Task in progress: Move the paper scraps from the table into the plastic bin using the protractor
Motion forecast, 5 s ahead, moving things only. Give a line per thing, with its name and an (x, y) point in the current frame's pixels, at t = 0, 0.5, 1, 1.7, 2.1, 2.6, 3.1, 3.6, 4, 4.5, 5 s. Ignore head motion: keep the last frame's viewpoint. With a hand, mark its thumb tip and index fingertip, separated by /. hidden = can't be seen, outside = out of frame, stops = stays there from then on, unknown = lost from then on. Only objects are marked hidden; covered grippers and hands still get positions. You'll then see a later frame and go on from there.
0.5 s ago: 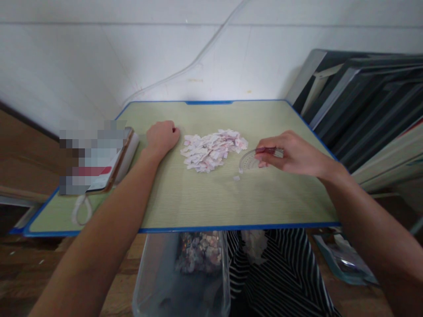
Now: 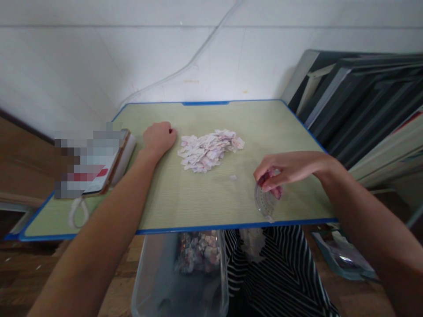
clear plastic protractor: (266, 199) (266, 198) (269, 204) (248, 161) (240, 179) (247, 195) (221, 180) (233, 183) (211, 213) (221, 157) (241, 141)
white paper scrap: (271, 220) (272, 221) (278, 228) hidden hidden hidden hidden hidden hidden hidden hidden
translucent scrap: (233, 177) (233, 177) (233, 177) (233, 177) (230, 186) hidden hidden hidden hidden hidden hidden
right hand: (256, 197)/(274, 194) (256, 194)/(272, 191) (259, 204)/(276, 198) (243, 158)/(248, 160) (237, 172)/(257, 174) (241, 192)/(263, 181) (221, 176)/(241, 180) (231, 177)/(251, 181) (207, 205)/(232, 202) (226, 155)/(228, 162) (242, 134)/(240, 140)

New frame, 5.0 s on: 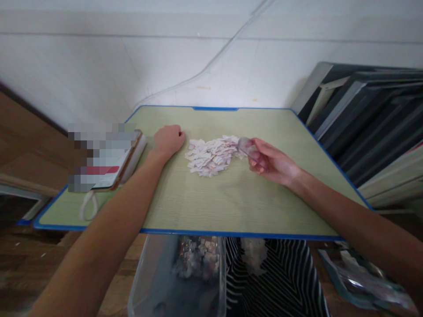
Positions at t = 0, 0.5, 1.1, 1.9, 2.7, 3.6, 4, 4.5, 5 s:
clear plastic protractor: (249, 149) (246, 153) (251, 175) (257, 211) (265, 150) (260, 161) (279, 211) (286, 217) (261, 163)
white paper scrap: hidden hidden (239, 189) (262, 234) hidden hidden hidden hidden hidden
white paper scrap: hidden hidden hidden hidden hidden (249, 176) (286, 235) (296, 243) hidden
right hand: (251, 142)/(248, 147) (241, 158)/(242, 150) (248, 178)/(246, 171) (258, 214)/(250, 207) (253, 156)/(254, 147) (259, 165)/(257, 158) (275, 214)/(273, 207) (288, 234)/(284, 220) (255, 168)/(265, 163)

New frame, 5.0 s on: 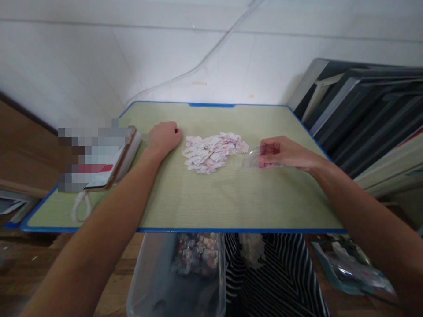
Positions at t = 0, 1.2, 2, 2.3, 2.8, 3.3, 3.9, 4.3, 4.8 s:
clear plastic protractor: (258, 159) (219, 188) (224, 176) (211, 206) (210, 227) (210, 219) (230, 172) (243, 155) (243, 168)
right hand: (252, 164)/(262, 160) (220, 190)/(232, 192) (220, 180)/(238, 185) (214, 207)/(229, 208) (209, 234)/(225, 228) (211, 224)/(227, 221) (227, 171)/(244, 177) (243, 158)/(246, 163) (239, 169)/(241, 172)

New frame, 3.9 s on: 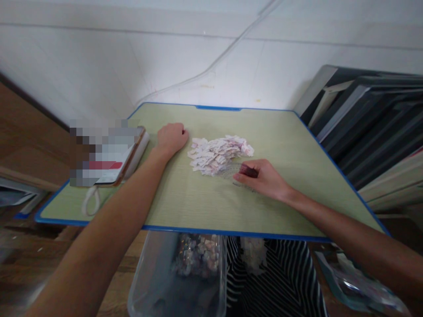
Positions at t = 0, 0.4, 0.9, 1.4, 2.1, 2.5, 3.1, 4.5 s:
clear plastic protractor: (235, 174) (248, 158) (248, 171) (239, 175) (244, 176) (263, 203) (280, 218) (237, 184)
white paper scrap: hidden hidden (225, 170) (218, 183) (227, 182) (257, 219) (273, 239) hidden
right hand: (232, 174)/(249, 181) (248, 162)/(250, 167) (244, 172)/(245, 176) (235, 177)/(237, 181) (241, 177)/(244, 184) (263, 201)/(276, 204) (276, 221)/(294, 220) (235, 182)/(231, 181)

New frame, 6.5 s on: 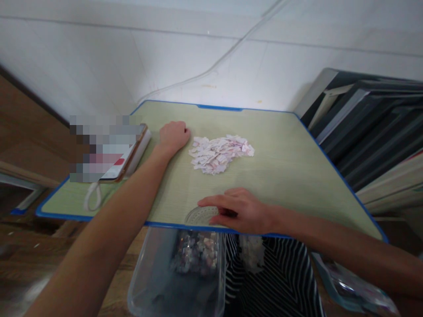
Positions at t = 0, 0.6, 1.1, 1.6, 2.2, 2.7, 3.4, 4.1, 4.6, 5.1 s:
clear plastic protractor: (205, 217) (261, 142) (260, 155) (269, 151) (271, 155) (275, 162) (274, 184) (280, 212) (274, 187) (267, 162)
white paper scrap: hidden hidden hidden (255, 162) (254, 168) (263, 178) (271, 204) (287, 238) hidden hidden
pink paper scrap: hidden hidden hidden hidden (250, 166) (250, 166) (250, 166) (250, 166) (250, 166) (248, 179)
right hand: (204, 221)/(192, 205) (258, 144)/(256, 136) (259, 150)/(254, 146) (269, 151)/(262, 149) (268, 154)/(261, 151) (273, 160)/(267, 157) (269, 181)/(262, 182) (273, 218)/(264, 218) (269, 183)/(260, 182) (262, 158)/(256, 154)

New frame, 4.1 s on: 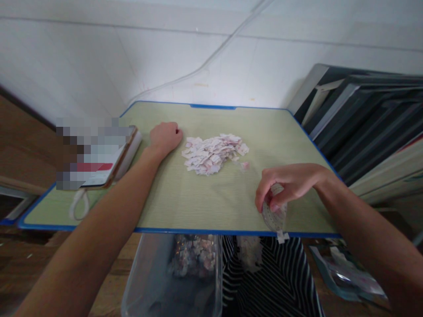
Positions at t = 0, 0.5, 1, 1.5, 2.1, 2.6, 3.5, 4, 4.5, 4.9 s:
clear plastic protractor: (275, 210) (268, 186) (261, 160) (259, 154) (258, 156) (258, 159) (263, 165) stops
pink paper scrap: (245, 166) (245, 166) (243, 178) (243, 183) (243, 183) (243, 183) (243, 183) (246, 188) (252, 191) (252, 191)
small white paper strip: hidden hidden (242, 167) (242, 167) (244, 175) (243, 177) (244, 178) (247, 181) stops
right hand: (268, 217)/(260, 217) (263, 182)/(255, 181) (256, 156)/(250, 153) (255, 154)/(249, 150) (255, 157)/(249, 152) (255, 158)/(247, 153) (258, 165)/(249, 161) stops

